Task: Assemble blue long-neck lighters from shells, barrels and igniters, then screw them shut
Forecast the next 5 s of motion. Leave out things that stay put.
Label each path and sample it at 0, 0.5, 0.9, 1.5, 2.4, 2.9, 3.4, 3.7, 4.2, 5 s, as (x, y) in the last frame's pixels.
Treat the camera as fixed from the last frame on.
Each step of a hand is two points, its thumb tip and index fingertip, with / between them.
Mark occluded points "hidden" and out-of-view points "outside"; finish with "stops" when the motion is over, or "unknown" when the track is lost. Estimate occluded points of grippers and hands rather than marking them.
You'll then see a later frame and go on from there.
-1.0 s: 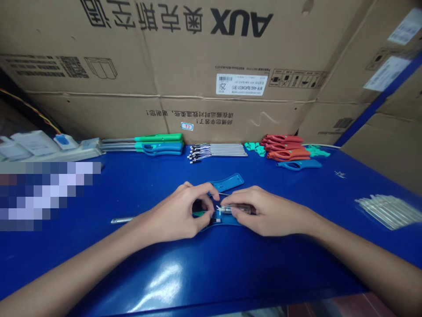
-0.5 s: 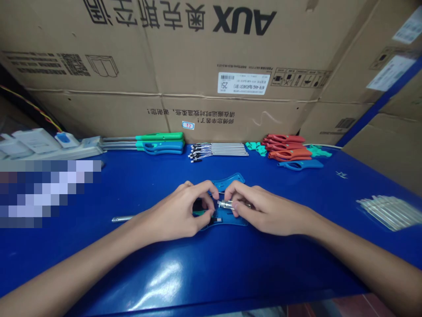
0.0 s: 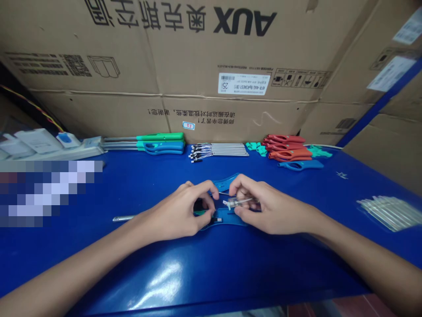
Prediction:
clear lighter gas tank: (241, 203) (240, 202) (239, 205) (234, 207) (233, 212) stops
left hand: (212, 212)/(218, 202) (212, 212)/(218, 203) (212, 211)/(218, 206) (212, 213)/(219, 218) (213, 213)/(220, 206) (213, 211)/(219, 208) (212, 211)/(215, 215) stops
right hand: (236, 211)/(234, 201) (230, 204)/(231, 204) (234, 215)/(234, 210) (230, 212)/(228, 210) (229, 216)/(224, 214) (228, 217)/(223, 214) (227, 218)/(222, 215) (226, 219)/(221, 216) stops

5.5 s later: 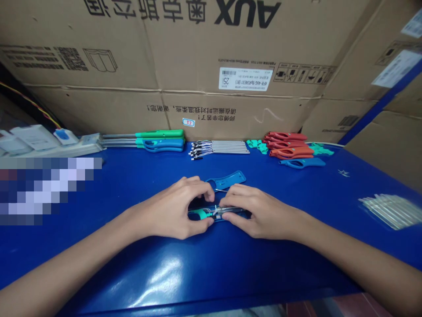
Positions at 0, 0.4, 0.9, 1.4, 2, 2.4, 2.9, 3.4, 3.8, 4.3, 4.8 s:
clear lighter gas tank: (231, 210) (229, 209) (229, 212) (229, 211) (230, 212) (229, 213) (227, 214) (223, 212) (223, 213) (226, 212) (230, 211)
left hand: (209, 220)/(213, 205) (212, 226)/(209, 212) (211, 227)/(208, 213) (212, 227)/(209, 214) (212, 229)/(211, 215) (213, 229)/(213, 214) (212, 229)/(212, 219) (214, 229)/(214, 218) (214, 228)/(214, 218) (214, 229)/(216, 221) (215, 229)/(215, 225)
right hand: (225, 215)/(219, 211) (228, 215)/(219, 212) (229, 216)/(220, 213) (230, 218)/(224, 215) (228, 216)/(226, 216) (229, 217)/(224, 217) (229, 218)/(228, 219) (228, 216)/(224, 216) (228, 215)/(222, 216) (229, 215)/(222, 213) (240, 208)/(237, 211)

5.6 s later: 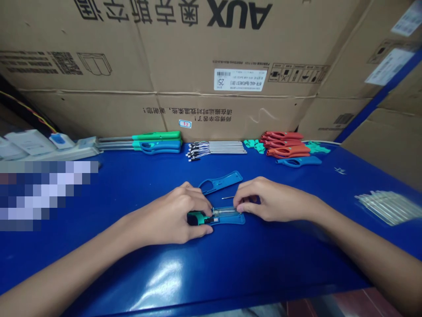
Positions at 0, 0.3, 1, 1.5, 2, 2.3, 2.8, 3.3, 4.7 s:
left hand: (212, 231)/(214, 222) (211, 232)/(215, 218) (211, 229)/(214, 218) (210, 230)/(211, 215) (208, 229)/(209, 214) (209, 225)/(211, 212) (208, 226)/(211, 214) (209, 224)/(211, 212) (212, 223)/(212, 208)
right hand: (240, 208)/(239, 216) (238, 205)/(236, 209) (237, 208)/(238, 212) (235, 210)/(238, 215) (236, 207)/(236, 209) (234, 214)/(235, 213) (232, 213)/(240, 210) (234, 216)/(240, 211) (236, 184)/(230, 181)

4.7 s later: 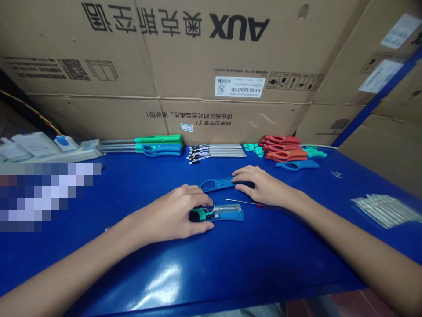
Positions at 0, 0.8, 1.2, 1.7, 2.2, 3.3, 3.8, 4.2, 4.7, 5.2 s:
blue lighter cover shell: (223, 183) (222, 181) (219, 189) (221, 179) (222, 205) (225, 214) (226, 209) (238, 188) (236, 167) (229, 183)
small clear-handled screwdriver: (254, 204) (254, 204) (254, 204) (254, 204) hidden hidden hidden (240, 191) hidden hidden
left hand: (212, 225)/(213, 210) (193, 181)/(199, 172) (193, 198)/(191, 191) (173, 209)/(173, 213) (173, 207)/(176, 214) (175, 206)/(177, 209) unknown
right hand: (236, 187)/(230, 184) (240, 173)/(231, 177) (234, 201)/(230, 185) (236, 189)/(234, 179) (239, 219)/(238, 202) (237, 213)/(236, 203) (238, 219)/(237, 202) (255, 196)/(256, 189) (241, 181)/(246, 176) (239, 193)/(246, 191)

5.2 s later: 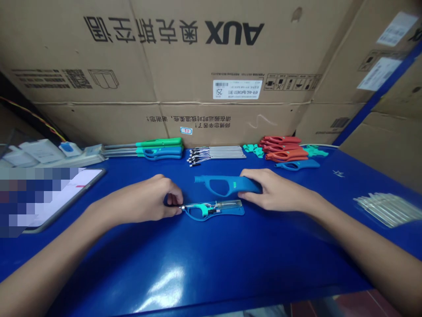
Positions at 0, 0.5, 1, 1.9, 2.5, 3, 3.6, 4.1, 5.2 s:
left hand: (180, 209)/(180, 211) (180, 209)/(179, 213) (178, 209)/(179, 214) (179, 210)/(178, 214) (180, 209)/(180, 214) (178, 210)/(179, 212) (216, 217)/(219, 206) (216, 215)/(219, 206) (217, 216)/(218, 211)
right hand: (239, 195)/(246, 192) (235, 201)/(241, 194) (234, 201)/(243, 193) (235, 207)/(243, 200) (233, 212)/(240, 198) (234, 209)/(244, 200) (234, 211)/(243, 204) (235, 206)/(243, 203) (232, 207)/(241, 204)

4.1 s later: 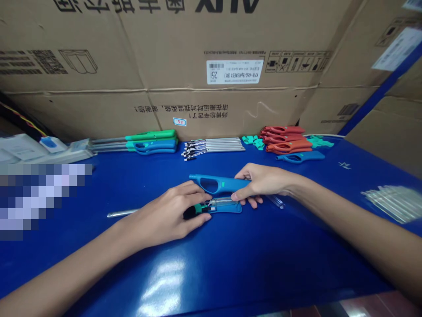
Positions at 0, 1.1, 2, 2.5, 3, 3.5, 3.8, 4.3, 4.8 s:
blue lighter body with metal barrel: (211, 209) (211, 210) (204, 204) (207, 203) (206, 203) (206, 202) (206, 202) (205, 202) (199, 217)
clear lighter gas tank: (224, 201) (223, 203) (217, 202) hidden hidden hidden hidden hidden (208, 211)
blue lighter cover shell: (220, 184) (219, 184) (218, 183) (212, 225) (210, 223) (214, 236) (214, 237) (211, 230) (209, 204)
left hand: (210, 215)/(215, 204) (211, 216)/(213, 209) (202, 211)/(201, 198) (204, 209)/(208, 202) (205, 209)/(207, 205) (204, 207)/(207, 203) (204, 206)/(208, 204) (203, 205)/(209, 203) (203, 213)/(191, 226)
right hand: (231, 204)/(241, 201) (228, 206)/(239, 202) (225, 204)/(235, 199) (233, 210)/(230, 210) (229, 206)/(232, 209) (227, 208)/(237, 214) (226, 207)/(239, 212) (227, 205)/(237, 211) (224, 217)/(234, 209)

